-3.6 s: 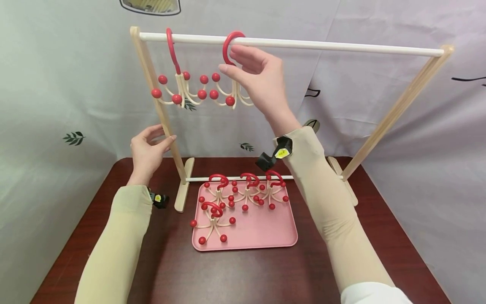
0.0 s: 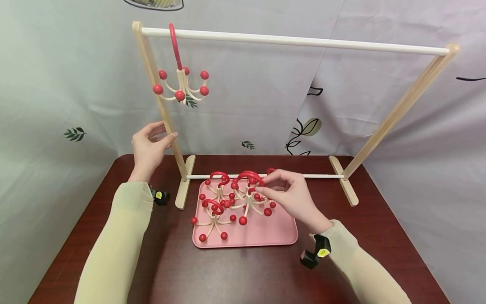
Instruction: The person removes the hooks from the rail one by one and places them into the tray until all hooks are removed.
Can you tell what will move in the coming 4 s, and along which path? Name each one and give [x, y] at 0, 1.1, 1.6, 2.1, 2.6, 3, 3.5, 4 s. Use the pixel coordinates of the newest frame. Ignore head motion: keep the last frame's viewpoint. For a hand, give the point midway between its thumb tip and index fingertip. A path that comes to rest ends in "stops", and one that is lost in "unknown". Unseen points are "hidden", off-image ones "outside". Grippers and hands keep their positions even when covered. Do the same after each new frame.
red and cream multi-prong hook: [250, 198] [246, 221] stops
right hand: [256, 188] [251, 214] [250, 214] [249, 212] [257, 183] [256, 151] [227, 81] [180, 57]

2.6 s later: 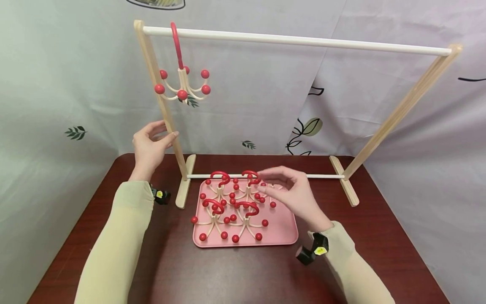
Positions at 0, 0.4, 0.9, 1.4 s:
right hand: [257, 183] [257, 150] [228, 80] [181, 56]

